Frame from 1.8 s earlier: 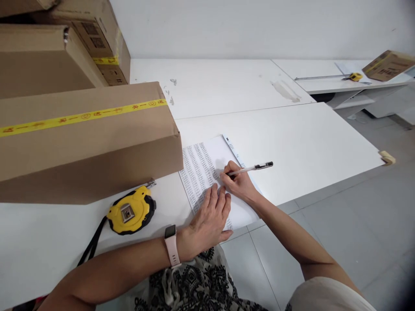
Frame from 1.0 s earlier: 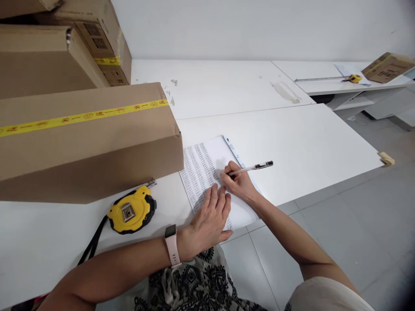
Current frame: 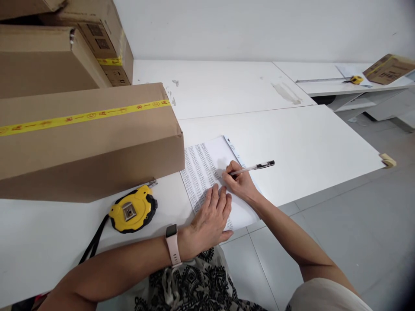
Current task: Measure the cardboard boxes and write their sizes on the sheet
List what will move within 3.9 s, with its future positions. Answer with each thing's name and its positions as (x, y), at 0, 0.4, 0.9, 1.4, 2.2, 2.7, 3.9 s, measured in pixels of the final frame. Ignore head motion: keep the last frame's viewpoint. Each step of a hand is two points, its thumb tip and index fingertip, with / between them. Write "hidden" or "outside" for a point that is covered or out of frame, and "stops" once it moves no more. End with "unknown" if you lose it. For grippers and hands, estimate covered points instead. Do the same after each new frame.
yellow and black tape measure with strap: (132, 211) (132, 211) (132, 211) (137, 210) (102, 273) (36, 228) outside
black and clear pen: (250, 168) (250, 168) (250, 183) (178, 278) stops
left hand: (233, 231)/(229, 194) (233, 230)/(229, 194) (236, 234)/(230, 196) (152, 218)/(133, 197) (107, 305)/(85, 241) (35, 248)/(41, 199) outside
right hand: (222, 174)/(229, 177) (222, 174)/(230, 176) (225, 166)/(224, 164) (232, 166)/(221, 155) (171, 246)/(174, 232) (185, 159)/(184, 149) (174, 129)/(174, 123)

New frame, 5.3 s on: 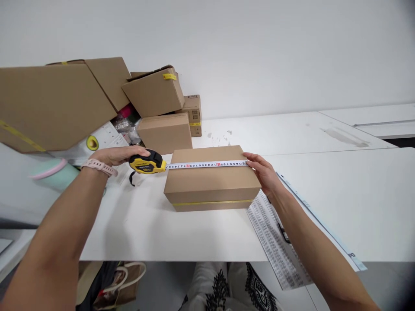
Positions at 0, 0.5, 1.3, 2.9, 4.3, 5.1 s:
sealed cardboard box with yellow tape stripe: (211, 178) (211, 178) (211, 178) (211, 178) (203, 164) (203, 165)
yellow and black tape measure with strap: hidden (146, 163) (237, 276) (228, 301) (197, 266) (207, 242)
right hand: (245, 161)/(244, 155) (244, 161)/(243, 157) (216, 141)/(216, 143) (226, 128)/(226, 137) (231, 139)/(231, 131) (208, 136)/(206, 140)

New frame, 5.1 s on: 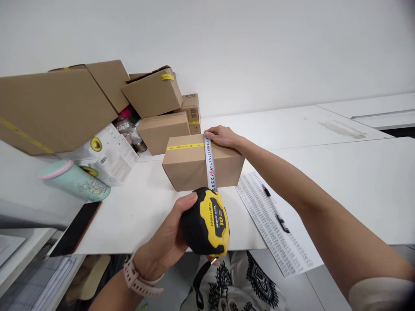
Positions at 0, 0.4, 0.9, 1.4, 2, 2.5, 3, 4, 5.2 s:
yellow and black tape measure with strap: (206, 223) (217, 225) (215, 225) (210, 242) (214, 217) (211, 205) (203, 204) stops
black and clear pen: (276, 208) (276, 208) (276, 208) (276, 208) (276, 208) (282, 201) (331, 192) (284, 186) (281, 183)
left hand: (197, 193)/(214, 199) (207, 196)/(224, 203) (205, 196)/(222, 204) (216, 231)/(221, 207) (219, 229)/(215, 197) (209, 211)/(212, 190) (309, 280)/(309, 232) (281, 249)/(271, 211) (281, 248)/(271, 211)
right hand: (206, 133)/(204, 137) (206, 135)/(205, 135) (207, 135)/(205, 135) (214, 120)/(210, 117) (266, 199)/(260, 196) (275, 196)/(267, 195) (313, 180)/(303, 186) (257, 187)/(262, 190) (256, 190)/(264, 193)

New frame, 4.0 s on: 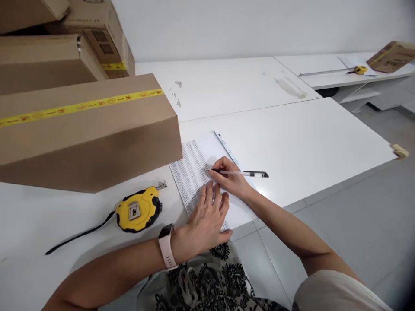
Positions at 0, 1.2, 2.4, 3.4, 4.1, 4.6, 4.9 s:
black and clear pen: (239, 173) (236, 168) (237, 166) stops

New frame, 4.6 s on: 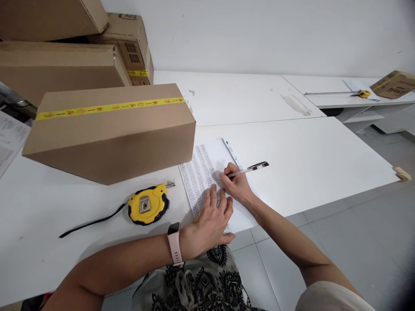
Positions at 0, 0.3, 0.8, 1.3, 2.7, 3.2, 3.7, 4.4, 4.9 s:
sealed cardboard box with yellow tape stripe: (114, 133) (114, 133) (114, 133) (114, 133) (114, 133) (131, 145) (153, 183) (156, 215) (156, 215)
yellow and black tape measure with strap: (148, 205) (148, 205) (148, 205) (148, 205) (151, 202) (38, 208) outside hidden outside
black and clear pen: (246, 170) (246, 170) (246, 169) (246, 170) (220, 191) (223, 205) stops
left hand: (235, 234)/(230, 198) (235, 234)/(229, 198) (235, 234)/(229, 197) (235, 234)/(229, 197) (159, 219)/(139, 191) (62, 227)/(31, 193) unknown
right hand: (219, 174)/(227, 179) (219, 174)/(228, 178) (220, 174)/(228, 178) (220, 174)/(228, 178) (219, 173)/(213, 169) (196, 165)/(189, 140) (210, 150)/(204, 142) unknown

